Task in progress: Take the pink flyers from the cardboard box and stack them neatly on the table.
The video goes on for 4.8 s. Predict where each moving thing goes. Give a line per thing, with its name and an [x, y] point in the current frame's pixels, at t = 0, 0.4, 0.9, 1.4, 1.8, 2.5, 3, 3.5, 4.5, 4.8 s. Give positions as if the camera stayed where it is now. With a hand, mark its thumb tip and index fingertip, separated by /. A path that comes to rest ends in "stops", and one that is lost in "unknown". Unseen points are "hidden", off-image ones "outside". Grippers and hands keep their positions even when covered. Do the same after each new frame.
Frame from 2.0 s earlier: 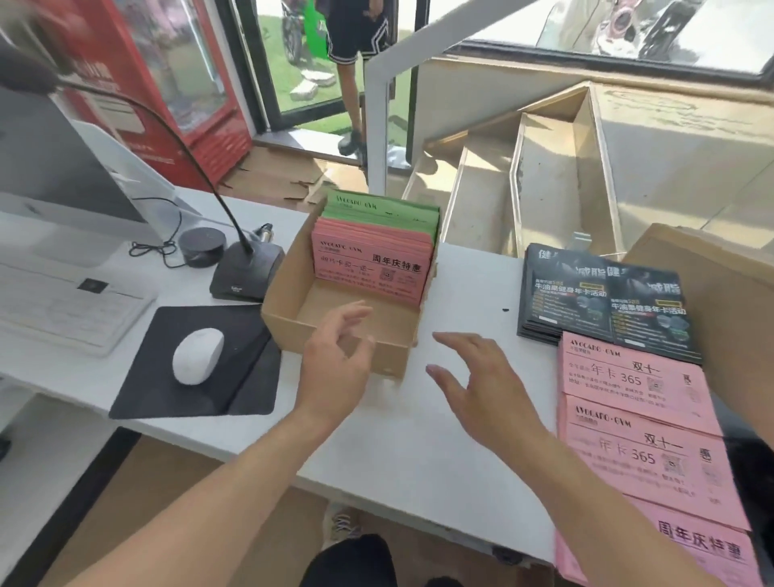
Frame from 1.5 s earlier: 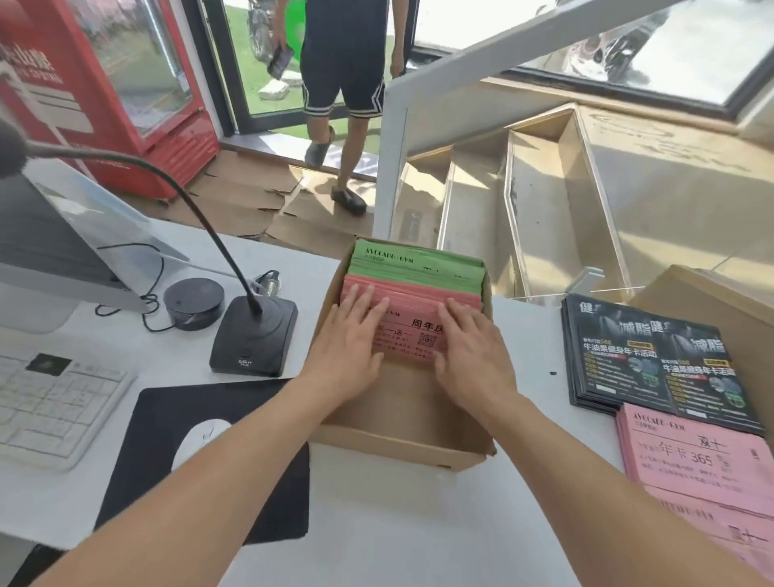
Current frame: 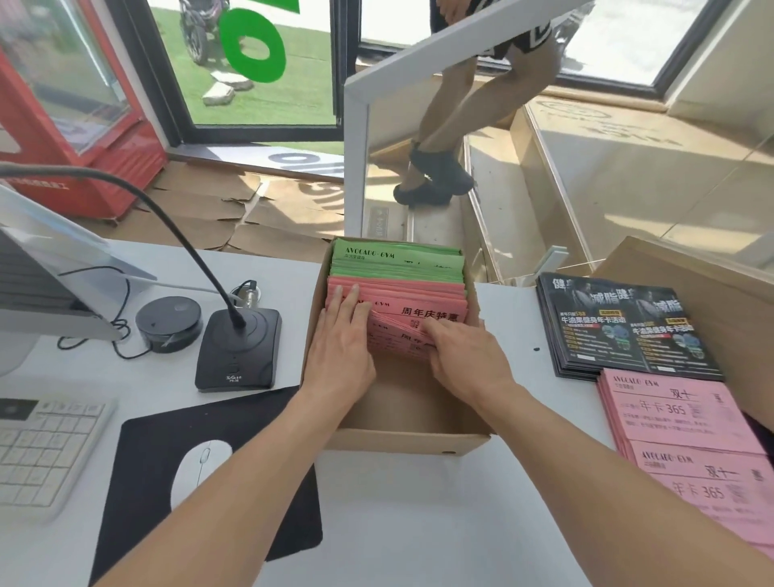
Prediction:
bundle of pink anniversary flyers: [397, 335] [401, 338] [396, 339] [401, 331] [573, 431] [585, 508] [681, 399] [674, 403] [686, 408] [684, 407]
left hand: [361, 344]/[365, 294] [372, 341]/[368, 294] [368, 340]/[367, 285] [368, 329]/[367, 290] [527, 448]/[530, 441] [526, 524]/[518, 476] [633, 393]/[605, 349] [648, 392]/[626, 374] [648, 387]/[605, 362] [587, 349]/[581, 316]
right hand: [437, 344]/[427, 334] [442, 341]/[423, 319] [433, 349]/[422, 334] [444, 338]/[419, 316] [632, 429]/[626, 409] [665, 513]/[679, 455] outside outside/[759, 374] [699, 444]/[667, 405] [594, 380]/[578, 350]

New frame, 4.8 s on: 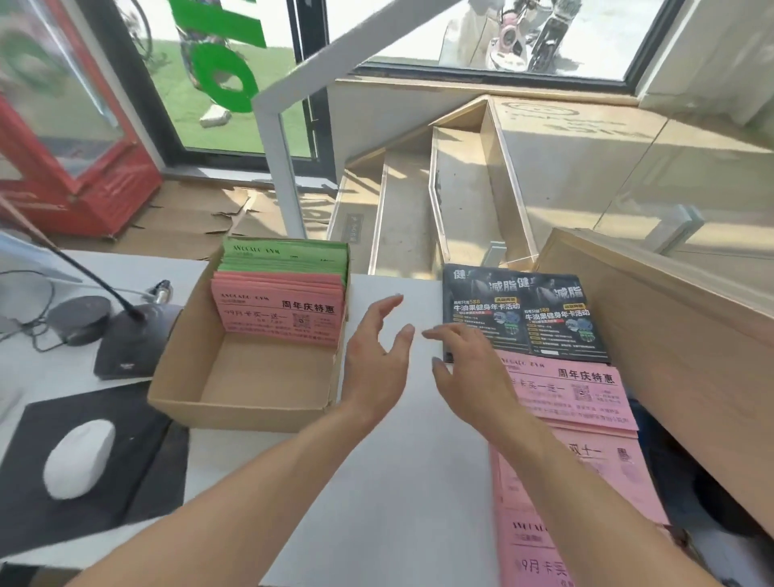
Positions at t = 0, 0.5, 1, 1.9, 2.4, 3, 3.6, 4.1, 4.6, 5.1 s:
bundle of pink anniversary flyers: [279, 312] [279, 312] [279, 311] [315, 302] [571, 420] [578, 463] [569, 467] [569, 467] [564, 464] [571, 463]
left hand: [408, 327]/[404, 297] [246, 322]/[237, 265] [239, 326]/[241, 284] [271, 316]/[267, 304] [498, 427]/[514, 413] [516, 449]/[499, 400] [514, 455]/[480, 404] [525, 507]/[517, 416] [519, 484]/[502, 410] [339, 369]/[342, 328]
right hand: [438, 359]/[426, 331] [308, 320]/[309, 279] [320, 323]/[310, 298] [372, 308]/[361, 288] [627, 429]/[629, 412] [644, 465]/[654, 444] [639, 468]/[653, 430] [607, 512]/[621, 454] [619, 502]/[617, 451] [401, 384]/[388, 356]

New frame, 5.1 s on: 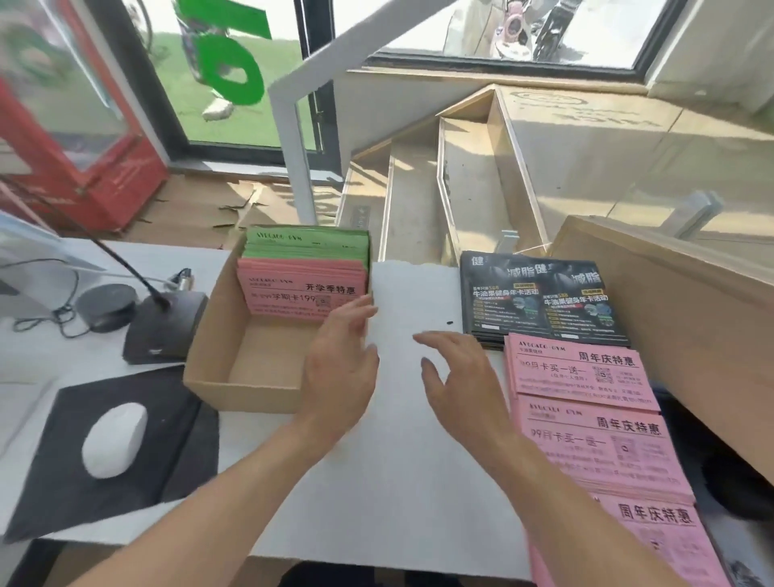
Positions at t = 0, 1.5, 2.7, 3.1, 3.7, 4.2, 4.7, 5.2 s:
bundle of pink semester-pass flyers: [302, 294] [299, 305] [402, 411] [410, 470] [630, 553] [631, 551] [626, 548] [620, 512]
left hand: [371, 348]/[374, 308] [262, 312]/[267, 259] [373, 422]/[363, 361] [354, 479]/[338, 422] [559, 536]/[521, 452] [559, 527]/[517, 452] [574, 508]/[538, 475] [536, 466]/[494, 428]
right hand: [430, 364]/[417, 336] [334, 321]/[327, 268] [468, 417]/[450, 396] [480, 462]/[456, 429] [697, 537]/[721, 488] [695, 546]/[719, 506] [669, 534]/[691, 494] [617, 513]/[622, 489]

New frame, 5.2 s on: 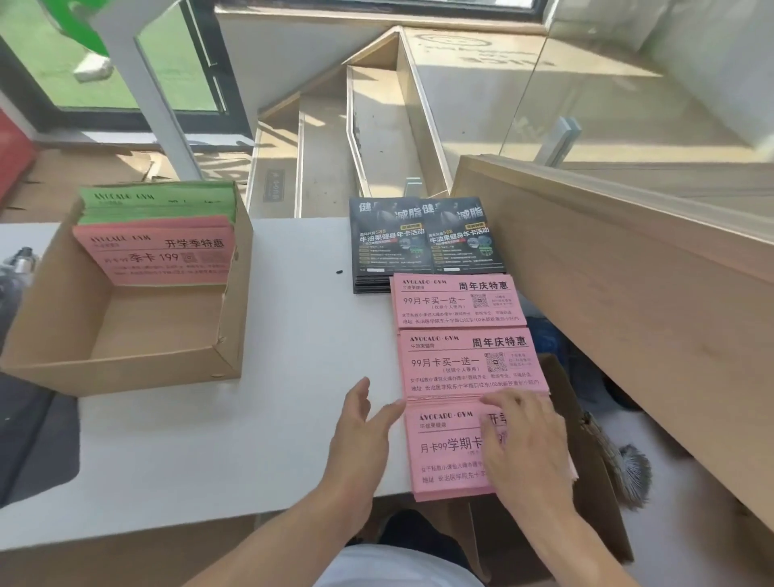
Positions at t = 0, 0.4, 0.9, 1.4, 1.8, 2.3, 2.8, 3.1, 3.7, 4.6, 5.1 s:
bundle of pink quarterly-pass flyers: [157, 257] [157, 257] [157, 257] [155, 261] [164, 266] [165, 269] [166, 267] [166, 270] [168, 267] [291, 326] [290, 427]
left hand: [398, 391]/[367, 364] [161, 300]/[155, 270] [139, 282]/[121, 219] [123, 271]/[107, 219] [126, 273]/[113, 224] [122, 276]/[119, 231] [123, 274]/[118, 227] [116, 272]/[111, 222] [124, 275]/[111, 219] [197, 345]/[213, 338] [222, 445]/[210, 406]
right hand: [480, 420]/[485, 398] [240, 312]/[232, 276] [195, 263]/[188, 215] [191, 262]/[176, 241] [195, 276]/[183, 247] [199, 264]/[185, 229] [199, 267]/[188, 235] [198, 274]/[193, 264] [198, 271]/[179, 246] [327, 320]/[303, 304] [350, 415]/[324, 392]

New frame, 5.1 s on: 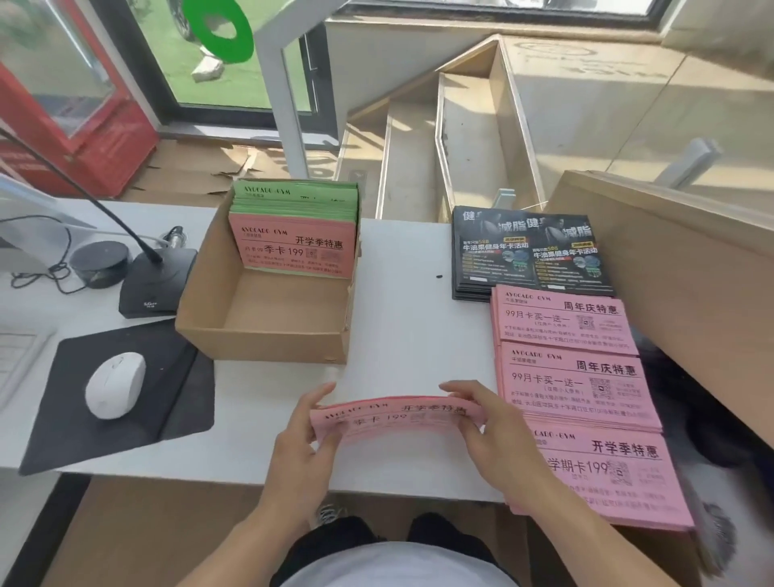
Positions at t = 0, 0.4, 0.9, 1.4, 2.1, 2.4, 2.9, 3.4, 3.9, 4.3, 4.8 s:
bundle of pink quarterly-pass flyers: [397, 418] [531, 384] [570, 382] [570, 384] [570, 377] stops
left hand: [343, 423]/[338, 386] [465, 384]/[451, 331] [525, 366]/[486, 321] [546, 368]/[519, 334] [292, 256]/[258, 211] [269, 257]/[262, 205] [278, 251]/[271, 200] [276, 250]/[268, 199] [274, 256]/[279, 216] [273, 255]/[278, 209] [272, 255]/[278, 209]
right hand: [460, 417]/[441, 391] [603, 371]/[635, 329] [641, 383]/[669, 342] [624, 389]/[641, 352] [372, 275]/[366, 241] [319, 245]/[313, 211] [336, 264]/[331, 230] [334, 250]/[323, 233] [325, 253]/[314, 244] [311, 248]/[311, 239] [323, 254]/[314, 235]

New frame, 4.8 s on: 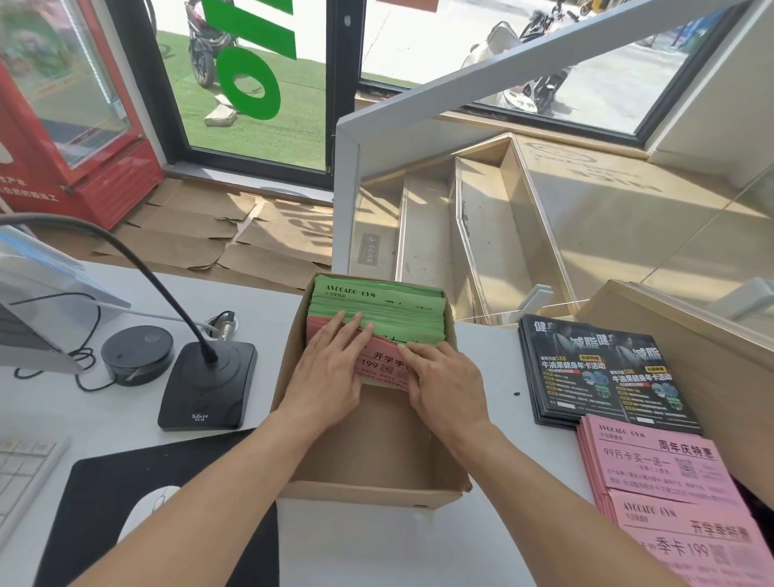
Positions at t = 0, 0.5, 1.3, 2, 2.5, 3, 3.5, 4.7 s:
bundle of pink quarterly-pass flyers: [379, 362] [380, 362] [430, 346] [712, 478] [662, 464] [670, 470] [679, 475] [712, 491]
left hand: [354, 367]/[368, 316] [355, 368]/[367, 314] [379, 349]/[381, 341] [626, 466]/[650, 459] [613, 434]/[588, 401] [629, 453]/[581, 425] [664, 454]/[622, 438] [687, 586]/[620, 534]
right hand: [412, 371]/[403, 348] [415, 371]/[403, 348] [486, 351]/[471, 335] outside/[773, 476] [732, 453]/[702, 425] [677, 465]/[665, 440] [674, 470]/[670, 443] outside

